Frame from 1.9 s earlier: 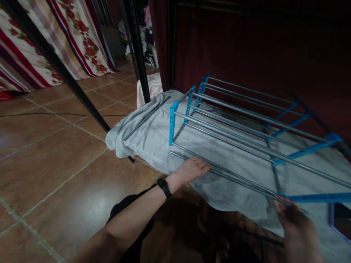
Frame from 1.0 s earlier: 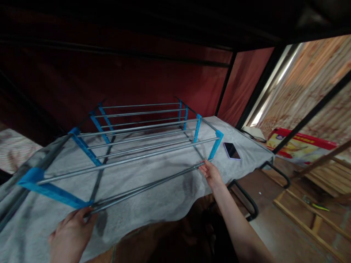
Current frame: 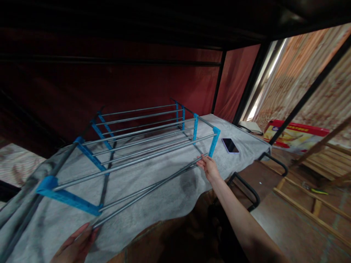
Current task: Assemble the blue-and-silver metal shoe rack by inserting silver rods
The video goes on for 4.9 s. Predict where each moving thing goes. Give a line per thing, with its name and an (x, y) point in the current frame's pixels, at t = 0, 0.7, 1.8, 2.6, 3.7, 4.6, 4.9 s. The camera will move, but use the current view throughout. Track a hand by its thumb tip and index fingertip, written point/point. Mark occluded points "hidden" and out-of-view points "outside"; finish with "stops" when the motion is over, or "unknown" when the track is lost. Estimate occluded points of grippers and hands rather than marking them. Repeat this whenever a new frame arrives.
silver metal rod: (162, 183) (162, 184) (160, 184) (157, 185) (155, 184) stops
left hand: (92, 231)/(87, 227) (99, 227)/(93, 225) (96, 226)/(96, 218) (105, 215)/(105, 211) (114, 211)/(112, 207) stops
right hand: (201, 156)/(204, 157) (205, 156)/(206, 156) (204, 155)/(206, 156) (204, 153)/(206, 157) (197, 158)/(198, 158) stops

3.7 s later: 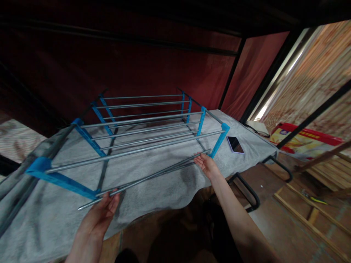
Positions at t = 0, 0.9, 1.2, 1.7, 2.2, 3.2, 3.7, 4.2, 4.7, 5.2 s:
silver metal rod: (154, 175) (153, 176) (153, 176) (152, 176) (152, 176) (171, 175) (172, 178) (173, 181) (176, 181) (184, 177)
left hand: (110, 197)/(109, 194) (112, 197)/(109, 195) (111, 196)/(108, 196) (110, 195)/(108, 195) (117, 193)/(115, 190) (114, 190)/(110, 192) (119, 197)/(122, 189) (130, 198)/(133, 196) (142, 198)/(146, 191) (147, 199)/(152, 191)
right hand: (200, 154)/(200, 154) (199, 153)/(199, 155) (199, 152)/(199, 156) (194, 156)/(198, 157) (192, 159)/(197, 159) (206, 164)/(210, 162) unknown

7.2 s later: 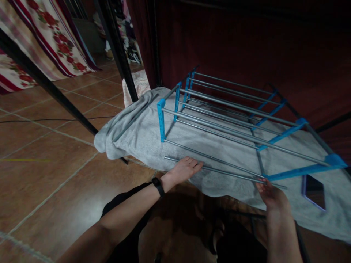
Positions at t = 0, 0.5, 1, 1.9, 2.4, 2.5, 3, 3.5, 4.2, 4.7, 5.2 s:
silver metal rod: (224, 172) (213, 163) (206, 157) (209, 158) (209, 158) (209, 158) (209, 158) (209, 158) (208, 158) (206, 159) (203, 159)
left hand: (196, 169)/(202, 165) (194, 161)/(193, 160) (188, 154)/(188, 153) (188, 155)/(188, 155) (188, 156)/(189, 155) (188, 155)/(189, 155) (188, 156)/(189, 155) (189, 156)/(189, 155) (188, 156)/(188, 155) (190, 158)/(189, 155) (191, 158)/(187, 157)
right hand: (265, 183)/(267, 180) (260, 176)/(263, 174) (257, 170)/(257, 168) (258, 167)/(263, 170) (259, 167)/(263, 170) (259, 167)/(263, 171) (264, 168)/(262, 169) (264, 169)/(262, 168) (264, 170)/(261, 168) (275, 176)/(266, 170) (275, 177)/(267, 173)

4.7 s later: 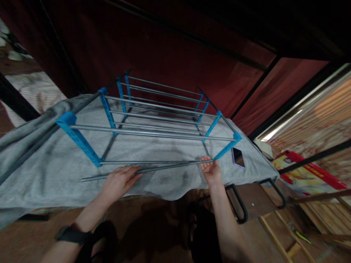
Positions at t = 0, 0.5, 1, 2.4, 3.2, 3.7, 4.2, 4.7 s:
silver metal rod: (159, 168) (157, 170) (156, 170) (186, 173) (187, 174) (184, 171) (181, 177) (176, 178)
left hand: (140, 175)/(140, 172) (140, 175)/(137, 175) (141, 176)/(137, 176) (142, 184)/(153, 176) (146, 187)/(158, 179) (135, 179)/(138, 177) (128, 180)/(126, 174) (106, 183)/(102, 180)
right hand: (216, 160)/(209, 158) (216, 161)/(210, 160) (216, 162)/(210, 161) (212, 169)/(211, 165) (213, 168)/(212, 165) (215, 167)/(215, 166) (219, 176)/(223, 179) (219, 174)/(220, 180)

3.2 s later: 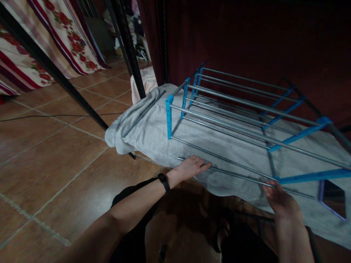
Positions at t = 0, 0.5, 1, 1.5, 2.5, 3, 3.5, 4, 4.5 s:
silver metal rod: (239, 176) (238, 171) (236, 175) (230, 174) (223, 167) (231, 168) (218, 160) (226, 162) (224, 160)
left hand: (199, 168)/(210, 166) (192, 157)/(193, 156) (189, 155)/(188, 150) (173, 151)/(172, 148) (166, 145)/(166, 143) (175, 143)/(176, 140) (166, 141)/(165, 138) (178, 140)/(172, 137) (176, 138)/(171, 135)
right hand: (276, 186)/(277, 182) (282, 186)/(283, 185) (292, 201)/(298, 208) (293, 197)/(292, 205) (293, 190)/(293, 196) (297, 197)/(299, 204) (282, 182)/(282, 182) (284, 187)/(284, 186) (285, 184)/(284, 186)

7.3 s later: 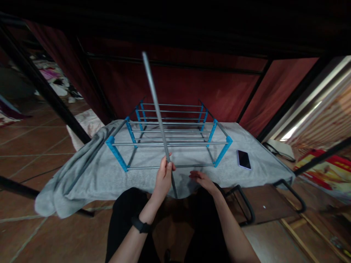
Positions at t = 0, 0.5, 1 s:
silver metal rod: (163, 134) (189, 167) (173, 175)
left hand: (173, 163)/(171, 155) (176, 173)/(182, 167) (164, 178)/(168, 175)
right hand: (192, 179)/(191, 174) (208, 168)/(208, 165) (211, 166)/(210, 164)

